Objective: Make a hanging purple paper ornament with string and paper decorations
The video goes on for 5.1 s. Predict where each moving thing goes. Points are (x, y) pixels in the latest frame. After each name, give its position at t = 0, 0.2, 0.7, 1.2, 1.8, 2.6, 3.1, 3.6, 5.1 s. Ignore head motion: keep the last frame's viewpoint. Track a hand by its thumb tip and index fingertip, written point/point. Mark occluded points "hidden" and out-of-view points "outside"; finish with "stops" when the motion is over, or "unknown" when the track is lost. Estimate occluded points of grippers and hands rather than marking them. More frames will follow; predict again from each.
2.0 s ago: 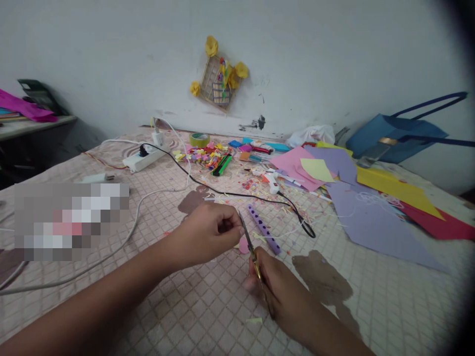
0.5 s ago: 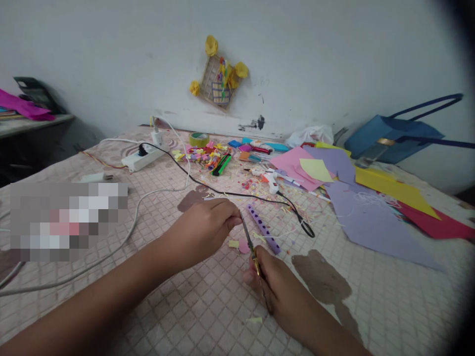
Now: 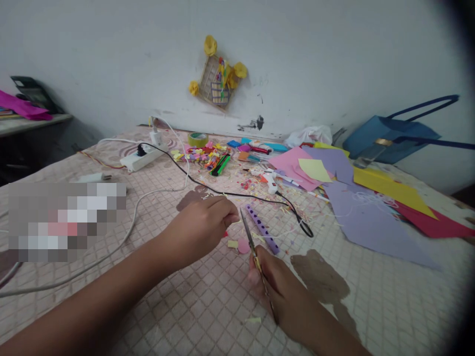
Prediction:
gold-handled scissors: (256, 260) (256, 262) (255, 263) (259, 262) (302, 214) (332, 209) (382, 228) (423, 275) (423, 275)
white string piece: hidden hidden hidden hidden (263, 236) (279, 237) (273, 240) (272, 242) (260, 179)
left hand: (232, 214)/(233, 222) (234, 214)/(233, 221) (233, 213)/(233, 221) (233, 212)/(233, 220) (242, 223)/(237, 235) (248, 215)/(242, 216) (247, 210)/(236, 212) (254, 217)/(241, 219) (209, 172)/(204, 172)
right hand: (245, 272)/(254, 282) (245, 276)/(255, 285) (246, 271)/(253, 282) (250, 270)/(257, 286) (278, 220)/(285, 230) (309, 216)/(316, 216) (361, 233)/(364, 236) (344, 221)/(345, 214) (327, 185)/(320, 191)

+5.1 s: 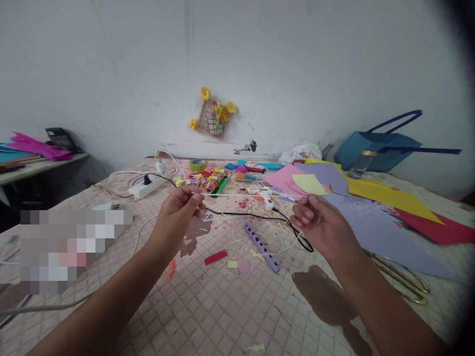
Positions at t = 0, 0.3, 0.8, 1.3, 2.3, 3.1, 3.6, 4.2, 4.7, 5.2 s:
white string piece: (249, 197) (334, 200) (338, 205) (279, 242) (258, 256) (249, 245) (252, 241) (274, 250) (272, 243) (282, 234)
pink paper circle with yellow tab: (242, 265) (242, 265) (242, 265) (242, 239) (237, 262) (236, 236) (227, 230) (220, 215) (235, 239) (256, 274)
left hand: (204, 194)/(201, 195) (225, 225)/(226, 227) (237, 267)/(243, 264) (249, 237)/(240, 243) (261, 271)/(257, 270) (237, 232)/(237, 243) (227, 227)/(226, 235) (224, 227)/(228, 220) (263, 273)/(272, 296) (256, 261)/(262, 293)
right hand: (308, 197)/(303, 203) (339, 192)/(341, 206) (339, 194)/(338, 193) (274, 248)/(268, 234) (260, 256)/(254, 248) (254, 253)/(257, 256) (257, 251)/(255, 238) (281, 237)/(277, 225) (295, 224)/(295, 215) (318, 206)/(320, 203)

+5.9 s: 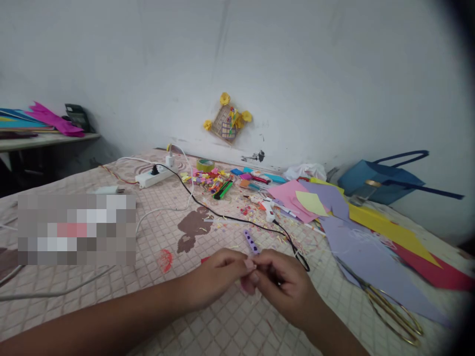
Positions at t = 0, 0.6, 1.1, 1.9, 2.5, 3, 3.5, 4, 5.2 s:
white string piece: (253, 265) (252, 270) (254, 271) (254, 277) (255, 281) (250, 278) (252, 271) (253, 275) (262, 274)
pink paper circle with yellow tab: (248, 284) hidden hidden (249, 254) (248, 250) (247, 251) (243, 250) (248, 251) (242, 247)
left hand: (258, 263)/(250, 295) (255, 266)/(245, 289) (249, 246)/(246, 274) (249, 253)/(241, 280) (251, 263)/(250, 269) (251, 262)/(245, 273) (241, 245)/(241, 271) (248, 259)/(248, 270) (253, 258)/(250, 248)
right hand: (251, 275)/(246, 277) (251, 273)/(252, 276) (258, 261)/(260, 273) (256, 265)/(259, 276) (257, 263)/(257, 272) (250, 275)/(248, 274) (255, 271)/(257, 283) (253, 270)/(256, 282) (259, 260)/(264, 275)

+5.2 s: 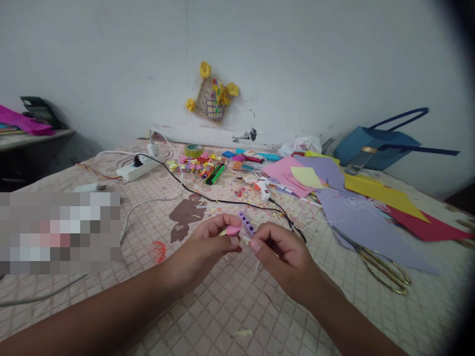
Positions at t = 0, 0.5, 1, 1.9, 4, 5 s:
gold-handled scissors: (369, 256) (369, 256) (369, 256) (369, 256) (371, 256) (379, 265)
white string piece: (254, 255) (254, 256) (254, 258) (254, 260) (267, 279) (267, 280)
pink paper circle with yellow tab: (232, 230) (235, 232) (237, 232) (238, 233) (227, 219) (227, 218)
left hand: (243, 241)/(241, 230) (246, 242)/(244, 227) (247, 242)/(247, 223) (247, 245)/(244, 225) (238, 227)/(233, 214) (238, 227)/(231, 214)
right hand: (250, 242)/(256, 256) (250, 244)/(255, 256) (249, 243)/(255, 256) (250, 239)/(254, 252) (367, 258)/(370, 256) (385, 274)/(401, 296)

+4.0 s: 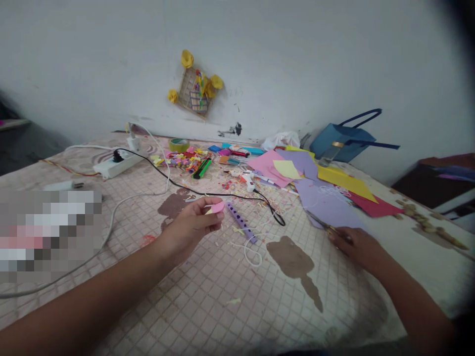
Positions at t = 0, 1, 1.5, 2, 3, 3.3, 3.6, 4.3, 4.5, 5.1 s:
gold-handled scissors: (335, 232) (340, 238) (334, 239) (273, 258) (267, 253) (266, 251) (267, 247) (264, 253) (264, 251) (263, 244)
white string piece: (252, 254) (252, 255) (250, 256) (248, 255) (246, 258) (245, 257) (242, 254) (234, 244) (231, 247) (230, 251)
pink paper circle with yellow tab: (217, 208) (216, 207) (215, 206) (215, 207) (216, 208) (217, 212) (214, 209) (219, 214) (220, 215) (221, 218)
left hand: (227, 214)/(222, 204) (226, 214)/(219, 203) (225, 213)/(219, 203) (225, 214)/(219, 204) (224, 216)/(220, 205) (224, 221)/(223, 208) (220, 209)/(222, 206) (223, 210)/(226, 206) (226, 211)/(228, 207) (228, 215)/(229, 211)
right hand: (332, 233)/(334, 232) (344, 244)/(353, 259) (338, 250)/(334, 247) (281, 268)/(274, 255) (273, 261)/(273, 256) (272, 260)/(273, 255) (271, 256)/(274, 255) (256, 260)/(268, 271) (258, 259)/(269, 270) (266, 255)/(270, 256)

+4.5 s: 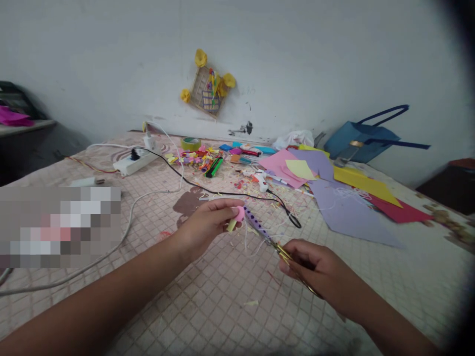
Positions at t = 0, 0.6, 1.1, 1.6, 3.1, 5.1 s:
gold-handled scissors: (282, 253) (280, 246) (282, 243) (276, 243) (278, 240) (357, 233)
pink paper circle with yellow tab: (238, 215) (239, 218) (239, 219) (244, 228) (248, 228) (244, 221)
left hand: (245, 210)/(246, 206) (246, 215)/(246, 211) (246, 220)/(247, 213) (251, 229)/(252, 225) (241, 212)/(245, 217) (236, 210)/(238, 209)
right hand: (277, 261)/(288, 273) (284, 258)/(289, 259) (286, 253)/(292, 248) (281, 251)/(284, 242) (283, 248)/(287, 241) (353, 238)/(359, 241)

